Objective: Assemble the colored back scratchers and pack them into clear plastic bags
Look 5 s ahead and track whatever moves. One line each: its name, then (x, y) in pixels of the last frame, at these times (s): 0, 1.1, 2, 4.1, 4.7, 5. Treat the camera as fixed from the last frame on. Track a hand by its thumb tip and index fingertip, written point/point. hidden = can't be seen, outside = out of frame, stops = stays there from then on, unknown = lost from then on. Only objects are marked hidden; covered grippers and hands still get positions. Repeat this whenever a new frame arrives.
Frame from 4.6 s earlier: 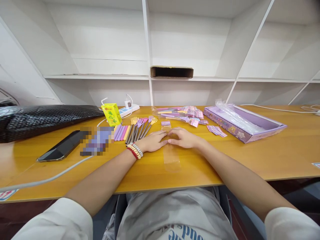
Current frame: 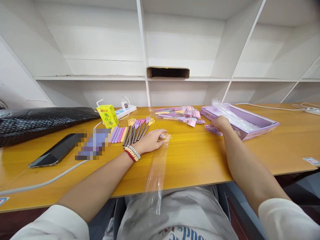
empty clear plastic bag: (157, 172) (169, 174) (175, 144) hidden hidden hidden
left hand: (164, 141)/(168, 132) (170, 144)/(169, 137) (149, 125)/(150, 126) (167, 145)/(164, 142) stops
right hand: (211, 124)/(215, 123) (171, 135)/(171, 137) (168, 151)/(164, 128) unknown

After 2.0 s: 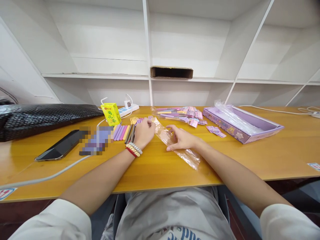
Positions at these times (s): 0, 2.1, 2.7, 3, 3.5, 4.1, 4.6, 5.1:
clear plastic bag with header label: (181, 119) (181, 119) (181, 119) (181, 119) (180, 124) (181, 131) (183, 127) (165, 144)
purple telescopic back scratcher: (179, 119) (179, 119) (179, 119) (179, 118) (179, 123) (180, 129) (181, 124) (166, 138)
left hand: (152, 124)/(152, 125) (169, 144)/(165, 141) (168, 145)/(165, 141) (169, 145)/(166, 141) (169, 144)/(165, 141) (168, 144)/(166, 141) (169, 143)/(166, 140) (170, 134)/(168, 139)

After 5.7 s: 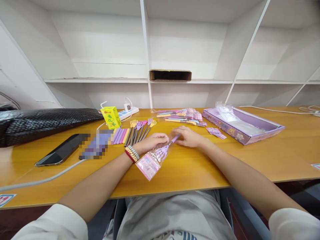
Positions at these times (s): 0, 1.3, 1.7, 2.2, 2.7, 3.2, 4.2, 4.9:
clear plastic bag with header label: (162, 152) (157, 121) (156, 124) (151, 124) (148, 123) (149, 125) (140, 126) (170, 146)
purple telescopic back scratcher: (167, 146) (159, 123) (159, 126) (160, 128) (163, 131) (168, 133) (179, 129) (185, 121)
left hand: (170, 140)/(167, 144) (164, 128)/(162, 133) (163, 127)/(161, 130) (166, 131)/(164, 134) (163, 126)/(162, 131) (166, 131)/(164, 132) (160, 124)/(163, 121) (172, 145)/(170, 149)
right hand: (178, 142)/(172, 133) (179, 147)/(174, 147) (173, 143)/(174, 148) (174, 136)/(177, 143) (178, 140)/(179, 142) (177, 139)/(181, 143) (186, 134)/(189, 136) (187, 123)/(192, 131)

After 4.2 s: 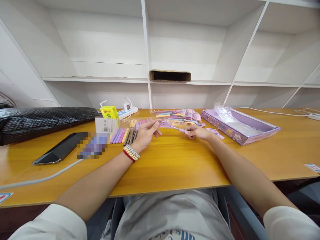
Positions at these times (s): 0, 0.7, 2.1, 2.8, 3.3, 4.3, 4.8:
clear plastic bag with header label: (140, 125) (169, 146) (169, 155) stops
purple telescopic back scratcher: (178, 129) (184, 121) (185, 129) (174, 127) (172, 132) (171, 136) (171, 135)
left hand: (159, 123)/(162, 121) (171, 144)/(169, 148) (168, 139)/(173, 138) (162, 132)/(164, 132) (166, 135)/(158, 137) (167, 139)/(164, 140) (169, 139)/(167, 138)
right hand: (185, 133)/(188, 136) (186, 123)/(190, 131) (184, 125)/(186, 127) (180, 125)/(182, 121) (177, 132)/(179, 135) (174, 134)/(177, 139) (174, 133)/(173, 136)

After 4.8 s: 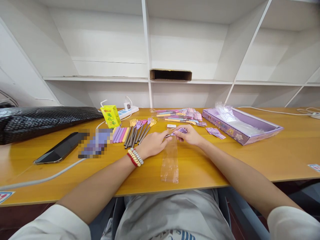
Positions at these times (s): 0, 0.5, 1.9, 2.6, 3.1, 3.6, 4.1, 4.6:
purple telescopic back scratcher: (171, 135) (172, 133) (175, 121) (184, 114) (188, 114) (183, 113) (177, 113) (175, 117)
left hand: (170, 138)/(168, 137) (172, 137)/(168, 138) (156, 128)/(150, 132) (140, 122)/(134, 124) (135, 119)/(131, 121) (129, 116)/(125, 119) (127, 118)/(125, 120) (128, 120)/(127, 122)
right hand: (175, 133)/(174, 135) (177, 132)/(175, 133) (208, 112)/(212, 116) (247, 102)/(246, 108) (267, 103)/(262, 108) unknown

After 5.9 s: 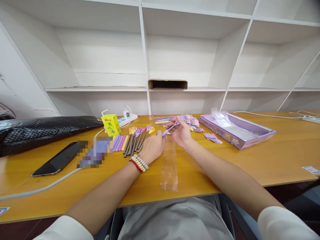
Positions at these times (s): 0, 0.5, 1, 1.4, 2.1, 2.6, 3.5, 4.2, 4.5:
purple telescopic back scratcher: (169, 130) (178, 133) (180, 134) (180, 132) (184, 130) (184, 130) (180, 136) stops
left hand: (165, 138)/(161, 138) (174, 150)/(169, 149) (181, 149)/(175, 145) (178, 146)/(175, 140) (184, 148)/(173, 147) (186, 151)/(173, 149) (177, 144)/(176, 145) (176, 142)/(176, 144) (174, 143)/(173, 148)
right hand: (179, 116)/(175, 123) (171, 124)/(183, 129) (173, 125)/(184, 130) (173, 124)/(184, 129) (180, 120)/(191, 127) (184, 118)/(192, 125) (191, 118)/(194, 126) (185, 124)/(189, 130) (185, 124)/(189, 130)

